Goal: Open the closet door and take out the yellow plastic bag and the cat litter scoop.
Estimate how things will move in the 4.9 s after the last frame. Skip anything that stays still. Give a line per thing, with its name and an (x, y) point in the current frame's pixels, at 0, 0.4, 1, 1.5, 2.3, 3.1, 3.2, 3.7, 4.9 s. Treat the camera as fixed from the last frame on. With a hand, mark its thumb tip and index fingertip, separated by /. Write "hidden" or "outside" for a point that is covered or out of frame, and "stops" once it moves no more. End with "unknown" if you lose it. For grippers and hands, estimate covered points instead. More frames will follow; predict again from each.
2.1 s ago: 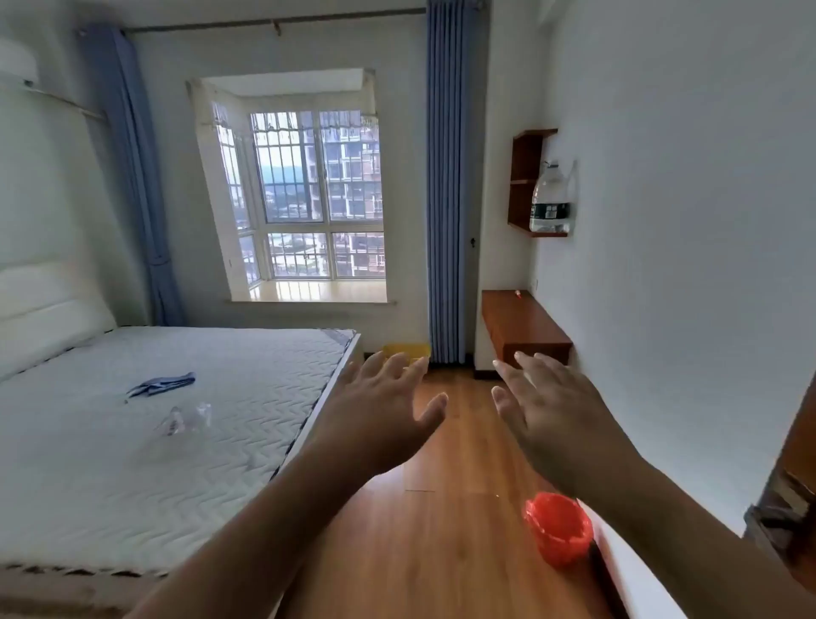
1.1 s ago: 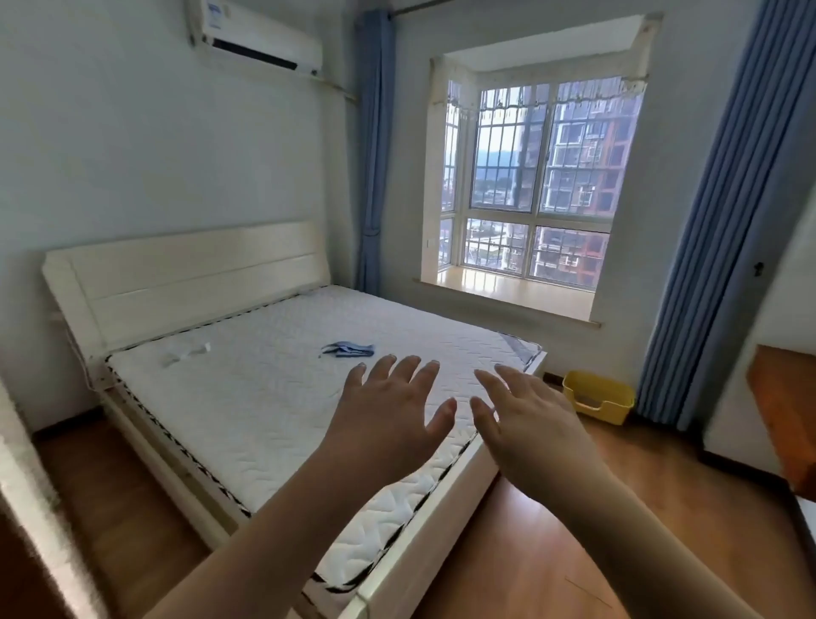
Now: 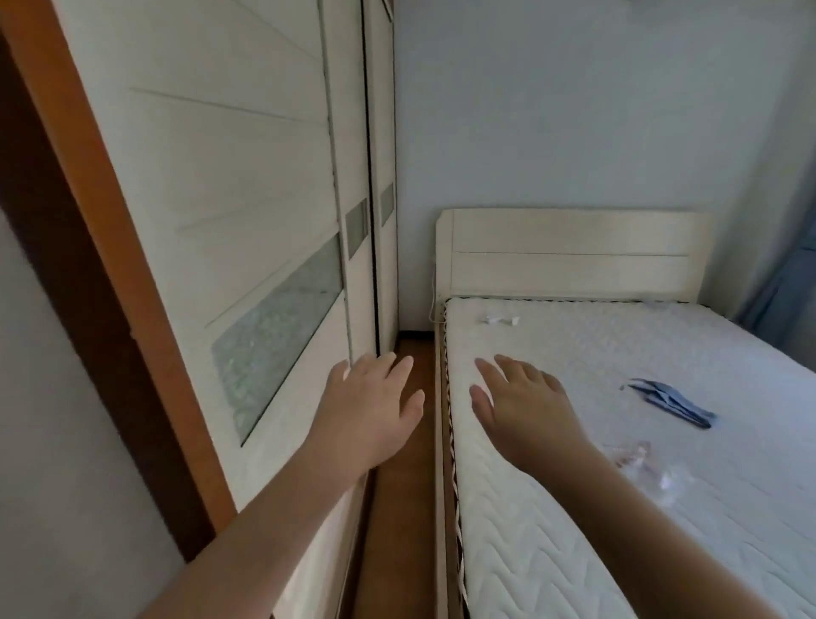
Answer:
white sliding closet door: (249, 281) (249, 281) (249, 281) (324, 246) (370, 226) (307, 203) (302, 201) (307, 204) (361, 171)
left hand: (418, 385)/(409, 348) (347, 361)/(336, 331) (309, 373)/(286, 344) (289, 395)/(268, 364) (276, 371)/(237, 323) (285, 366)/(231, 315) (287, 356)/(237, 306) (301, 327)/(264, 284) (343, 252)/(331, 228)
right hand: (473, 383)/(477, 351) (374, 342)/(375, 319) (296, 328)/(287, 307) (236, 306)/(264, 307) (246, 270)/(240, 227) (205, 268)/(184, 213) (210, 266)/(189, 211) (243, 247)/(228, 200) (329, 207)/(323, 177)

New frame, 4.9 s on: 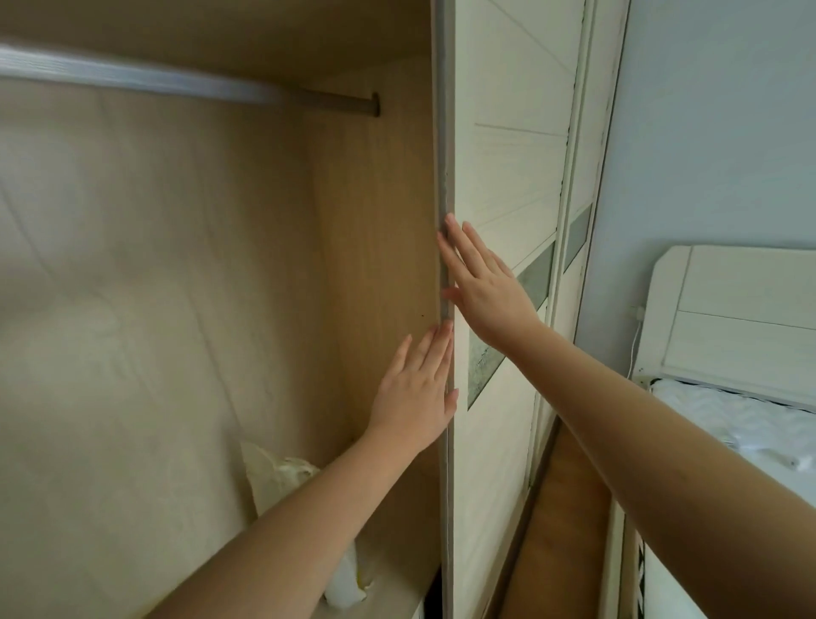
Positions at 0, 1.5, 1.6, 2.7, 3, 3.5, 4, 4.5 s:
light blue cat litter scoop: hidden outside outside outside outside outside outside (261, 585)
left hand: (462, 382)/(448, 329) (138, 554)/(107, 519) (139, 576)/(106, 545) outside outside outside outside outside
right hand: (451, 286)/(445, 231) (192, 442)/(198, 404) (173, 468)/(177, 428) outside outside outside outside outside

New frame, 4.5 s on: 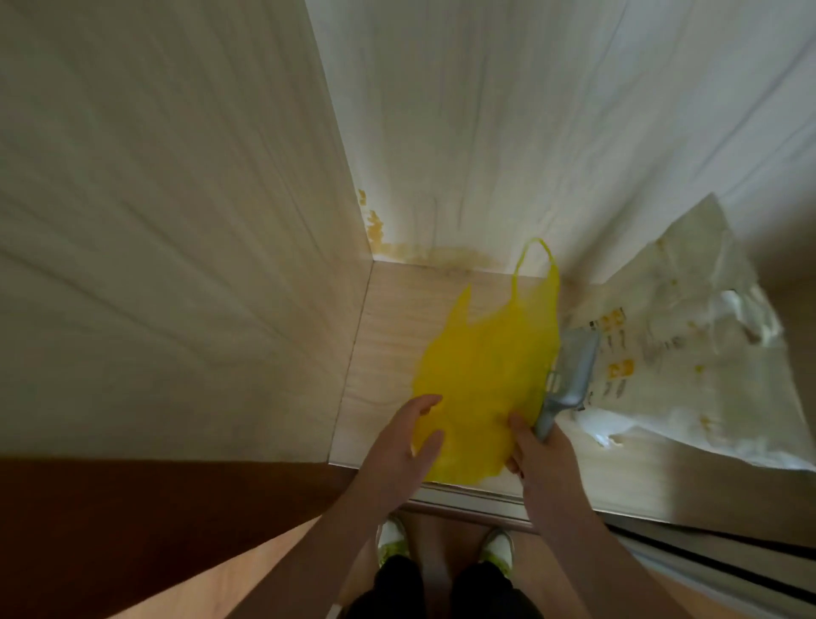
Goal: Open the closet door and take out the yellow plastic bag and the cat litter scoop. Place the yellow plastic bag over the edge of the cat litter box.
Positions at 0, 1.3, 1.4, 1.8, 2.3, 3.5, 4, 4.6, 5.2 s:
yellow plastic bag: (488, 383) outside outside outside outside outside outside outside hidden
light blue cat litter scoop: (571, 376) (469, 502) (433, 524) outside outside hidden outside hidden hidden
left hand: (444, 429)/(441, 394) outside outside outside outside outside outside outside unknown
right hand: (513, 413)/(513, 422) (507, 606)/(509, 618) outside outside outside outside outside outside unknown

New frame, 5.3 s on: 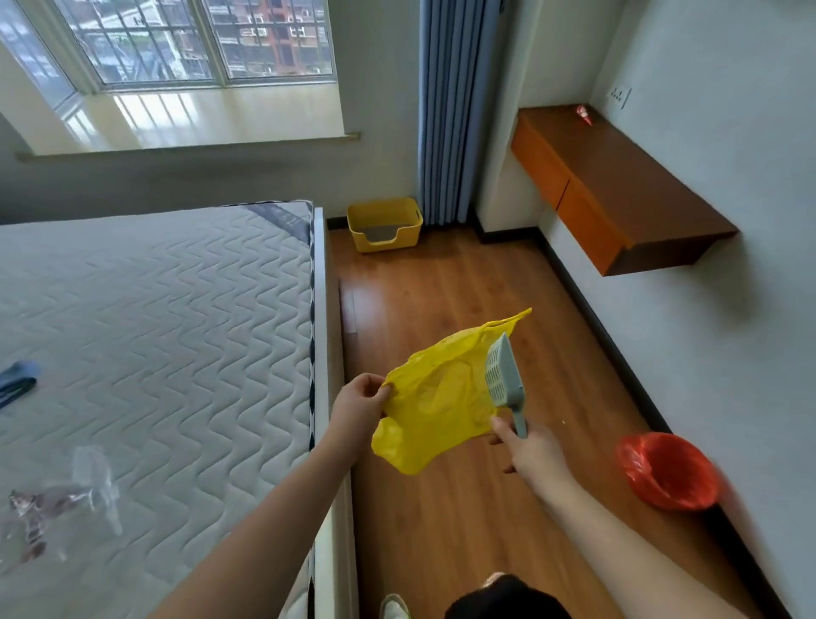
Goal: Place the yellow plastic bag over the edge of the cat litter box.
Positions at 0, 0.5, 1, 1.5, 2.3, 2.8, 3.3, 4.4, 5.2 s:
yellow plastic bag: (437, 402) (447, 324) (462, 287) (407, 251) (417, 212) (414, 184) (389, 176) (384, 191) (390, 245)
light blue cat litter scoop: (506, 380) (511, 276) (453, 242) (433, 208) (440, 181) (450, 168) (418, 147) (407, 167) (406, 217)
left hand: (390, 384)/(391, 386) (426, 316)/(426, 314) (434, 261)/(435, 257) (375, 230)/(385, 220) (371, 200)/(376, 198) (380, 176)/(384, 172) (359, 169)/(360, 177) (360, 189)/(357, 192) (368, 252)/(371, 249)
right hand: (494, 416)/(493, 427) (506, 305)/(503, 319) (445, 278)/(452, 266) (439, 230)/(438, 231) (450, 201)/(444, 199) (459, 184)/(453, 188) (411, 162)/(413, 167) (402, 181)/(406, 180) (405, 224)/(412, 228)

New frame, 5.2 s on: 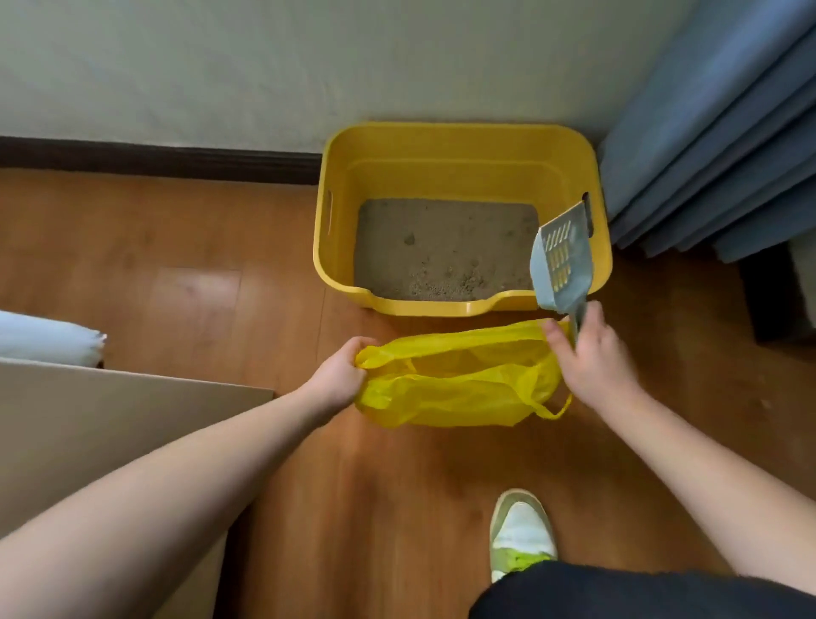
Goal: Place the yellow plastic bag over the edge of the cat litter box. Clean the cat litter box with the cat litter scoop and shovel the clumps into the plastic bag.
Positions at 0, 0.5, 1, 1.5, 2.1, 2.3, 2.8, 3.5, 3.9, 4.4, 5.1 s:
yellow plastic bag: (456, 378) (422, 379) (434, 375) (432, 366) (429, 377) (432, 375) (426, 360) (434, 358) (433, 355) (422, 353) (416, 357)
light blue cat litter scoop: (564, 268) (455, 333) (434, 410) (452, 396) (447, 364) (450, 352) (455, 389) (450, 392) (443, 390) (448, 373) (487, 241)
left hand: (363, 369)/(380, 347) (369, 347)/(362, 336) (393, 374)/(394, 368) (396, 378)/(375, 366) (368, 389)/(386, 352) (358, 382)/(393, 345) (379, 348)/(385, 340) (353, 347)/(351, 351) (371, 346)/(352, 351) (348, 388)/(358, 351) (379, 266)/(371, 240)
right hand: (549, 319)/(570, 319) (474, 357)/(487, 350) (470, 405)/(462, 396) (499, 401)/(473, 380) (496, 360)/(468, 329) (495, 351)/(478, 324) (502, 365)/(480, 348) (491, 377)/(460, 350) (481, 372)/(460, 350) (486, 360)/(466, 340) (509, 262)/(522, 266)

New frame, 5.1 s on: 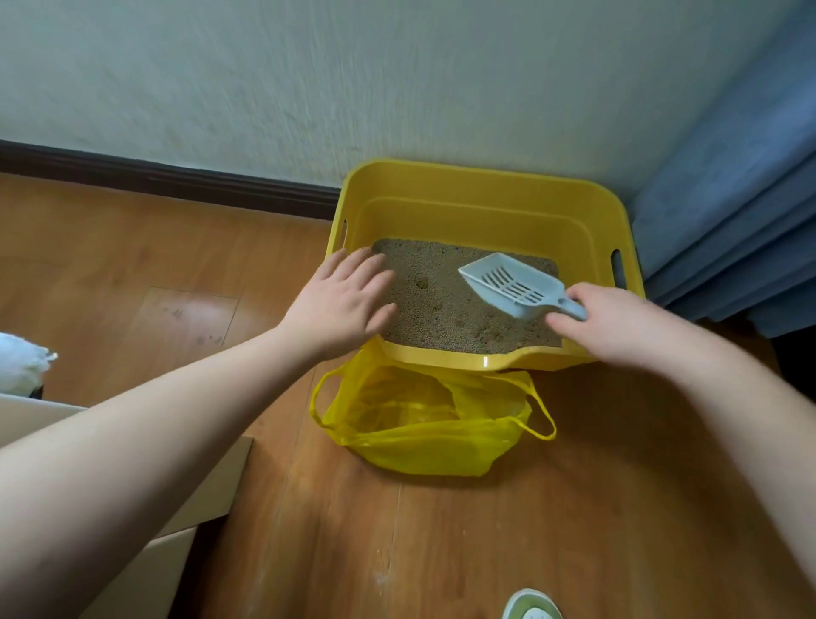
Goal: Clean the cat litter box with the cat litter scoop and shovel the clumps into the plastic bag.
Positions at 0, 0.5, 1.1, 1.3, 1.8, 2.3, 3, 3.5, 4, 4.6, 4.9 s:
light blue cat litter scoop: (518, 287) (505, 342) (483, 337) (481, 330) (480, 305) (490, 277) (503, 255) (515, 255) (518, 260) (455, 366) (439, 392)
left hand: (394, 304)/(386, 276) (397, 305)/(395, 268) (398, 306)/(407, 272) (404, 290)/(403, 254) (393, 286)/(391, 247) (394, 289)/(395, 249) stops
right hand: (544, 312)/(557, 318) (544, 329)/(558, 345) (522, 344)/(516, 335) (526, 336)/(517, 331) (499, 328)/(504, 320) (487, 307)/(485, 300) (496, 288)/(492, 294) (524, 288)/(519, 298) (539, 298)/(537, 307) (488, 404)/(488, 402) (481, 413)/(476, 392)

